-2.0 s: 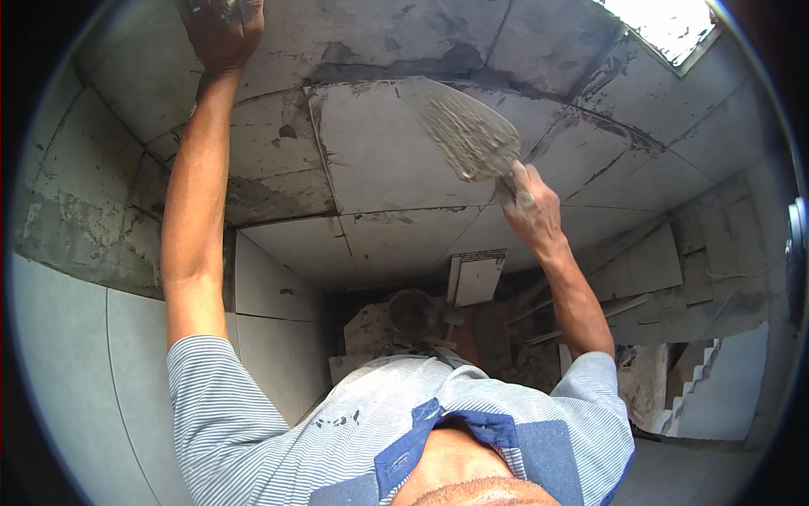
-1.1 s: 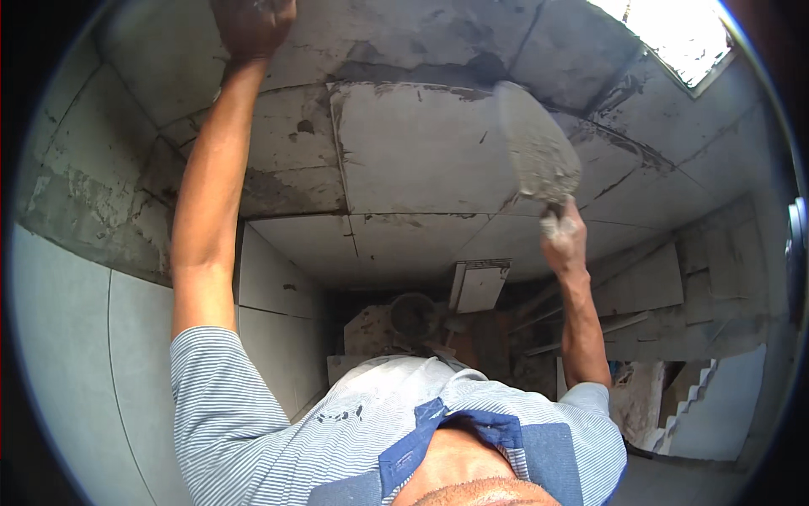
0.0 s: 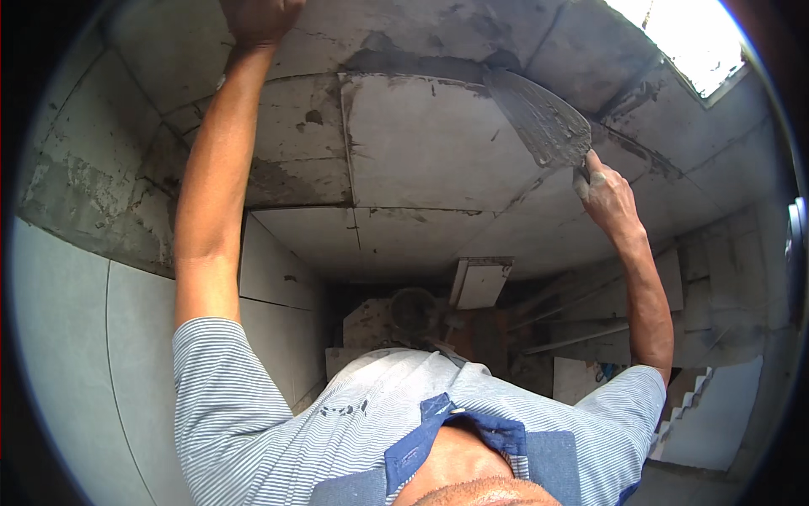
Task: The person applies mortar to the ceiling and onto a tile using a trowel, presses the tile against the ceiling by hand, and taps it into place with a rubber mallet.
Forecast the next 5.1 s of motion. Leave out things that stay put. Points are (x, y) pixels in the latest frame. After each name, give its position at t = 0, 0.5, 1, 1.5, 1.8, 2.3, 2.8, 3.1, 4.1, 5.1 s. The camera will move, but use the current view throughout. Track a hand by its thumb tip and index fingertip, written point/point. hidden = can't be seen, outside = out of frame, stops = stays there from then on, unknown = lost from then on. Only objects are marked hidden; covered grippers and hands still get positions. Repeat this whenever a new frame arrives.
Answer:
pointed trowel with wooden handle: (547, 124) (607, 174) (546, 148) (512, 133) (551, 140) (555, 147) (585, 137) (566, 95) (513, 144) (556, 278)
right hand: (579, 167)/(586, 162) (594, 219)/(604, 210) (515, 184)/(514, 184) (517, 190)/(524, 186) (549, 185)/(559, 175) (526, 190)/(526, 195) (548, 192)/(545, 185) (546, 141)/(519, 140) (518, 203)/(509, 217) (620, 203)/(622, 194)

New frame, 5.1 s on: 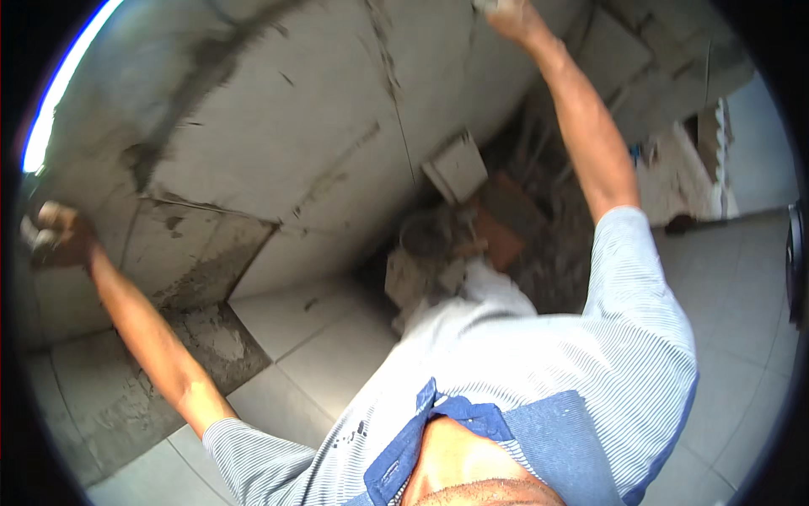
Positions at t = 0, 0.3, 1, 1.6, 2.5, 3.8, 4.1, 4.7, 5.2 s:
pointed trowel with wooden handle: (506, 121) (528, 131) (461, 243) (412, 239) (422, 245) (422, 245) hidden hidden hidden
large rectangular tile with mortar backing: (512, 207) (512, 207) (512, 207) (512, 207) (505, 205) (497, 210) (493, 207) (318, 65) (245, 39)
right hand: (492, 7)/outside (531, 164)/(541, 157) (470, 254)/(472, 258) (494, 250)/(495, 250) (541, 252)/(543, 250) (543, 253)/(544, 258) (553, 274)/(557, 270) (587, 74)/(570, 54) outside

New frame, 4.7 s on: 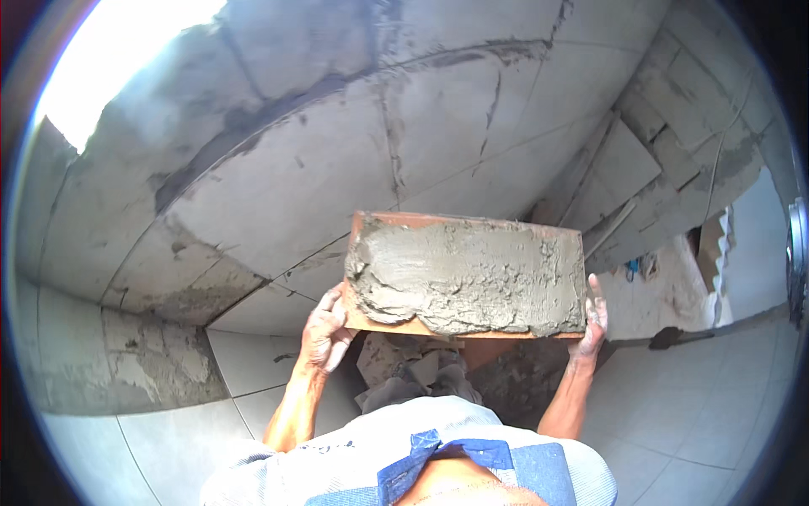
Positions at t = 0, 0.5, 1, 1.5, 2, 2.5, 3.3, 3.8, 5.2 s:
large rectangular tile with mortar backing: (465, 276) (445, 255) (428, 212) (411, 187) (380, 151) (366, 138) (352, 135) (349, 138) (374, 126)
left hand: (344, 311)/(351, 283) (298, 369)/(296, 320) (288, 362)/(289, 338) (247, 335)/(260, 313) (217, 297)/(228, 274) (226, 226)/(221, 225) (241, 229)/(221, 224) (255, 227)/(237, 226) (260, 210)/(227, 215)
right hand: (592, 301)/(589, 279) (600, 256)/(589, 213) (553, 204)/(555, 182) (543, 186)/(539, 170) (531, 138)/(525, 124) (519, 117)/(535, 95) (485, 135)/(526, 102) (369, 137)/(393, 67) (299, 260)/(260, 244)

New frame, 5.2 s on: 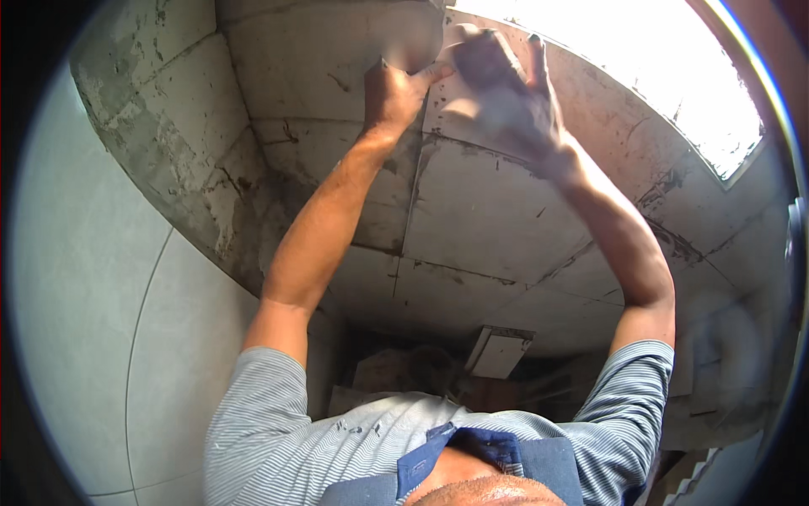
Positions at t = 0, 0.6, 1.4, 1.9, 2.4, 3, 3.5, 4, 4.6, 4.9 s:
large rectangular tile with mortar backing: (556, 104) (563, 115) (551, 112) (592, 148) hidden hidden hidden (576, 118) (568, 126) (571, 124)
rubber mallet with wooden handle: hidden hidden hidden hidden (472, 391) (463, 398) (480, 385) (593, 387) (571, 352) (578, 318)
left hand: (453, 72)/(417, 61) (451, 72)/(407, 68) (439, 67)/(399, 59) (531, 114)/(553, 85) unknown
right hand: (468, 109)/(467, 57) (446, 117)/(448, 49) (515, 97)/(524, 55) (478, 327)/(481, 314) (455, 492)/(458, 496) (447, 407)/(453, 412) (476, 402)/(481, 402) (565, 359)/(580, 354) (568, 296)/(587, 291) (592, 268)/(607, 260)

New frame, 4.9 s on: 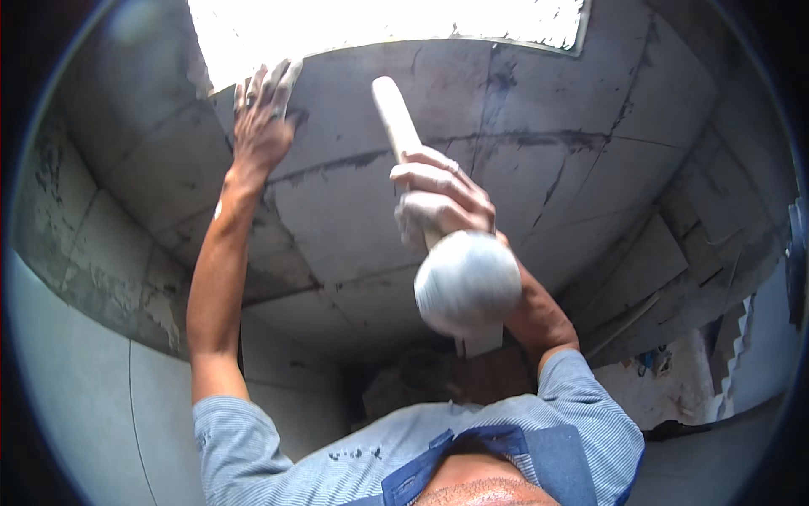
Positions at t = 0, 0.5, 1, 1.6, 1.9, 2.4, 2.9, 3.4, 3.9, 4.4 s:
large rectangular tile with mortar backing: (360, 99) (360, 92) (362, 96) (368, 94) (374, 87) (361, 91) (357, 93) (360, 94) (363, 91) (360, 97)
rubber mallet with wooden handle: (458, 262) (483, 229) (489, 257) (493, 246) (492, 236) (483, 222) (474, 228) (467, 253) (469, 271) (489, 236)
right hand: (404, 213)/(409, 198) (426, 170)/(434, 160) (433, 191)/(447, 187) (457, 183)/(465, 187) (452, 186)/(467, 187) (427, 165)/(438, 165) (414, 174)/(428, 176) (409, 196)/(425, 184) (415, 198)/(433, 192) (426, 178)/(430, 176)

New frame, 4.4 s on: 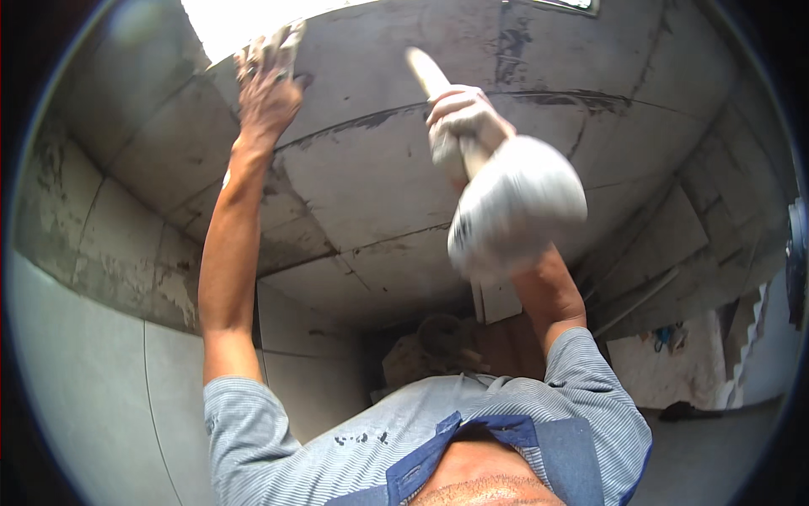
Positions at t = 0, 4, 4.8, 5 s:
large rectangular tile with mortar backing: (364, 61) (266, 103) stops
rubber mallet with wooden handle: (506, 197) hidden (320, 234) (332, 227)
left hand: (305, 72)/(295, 25) (280, 141)/(273, 145) (277, 143)/(270, 150) (280, 137)/(272, 144)

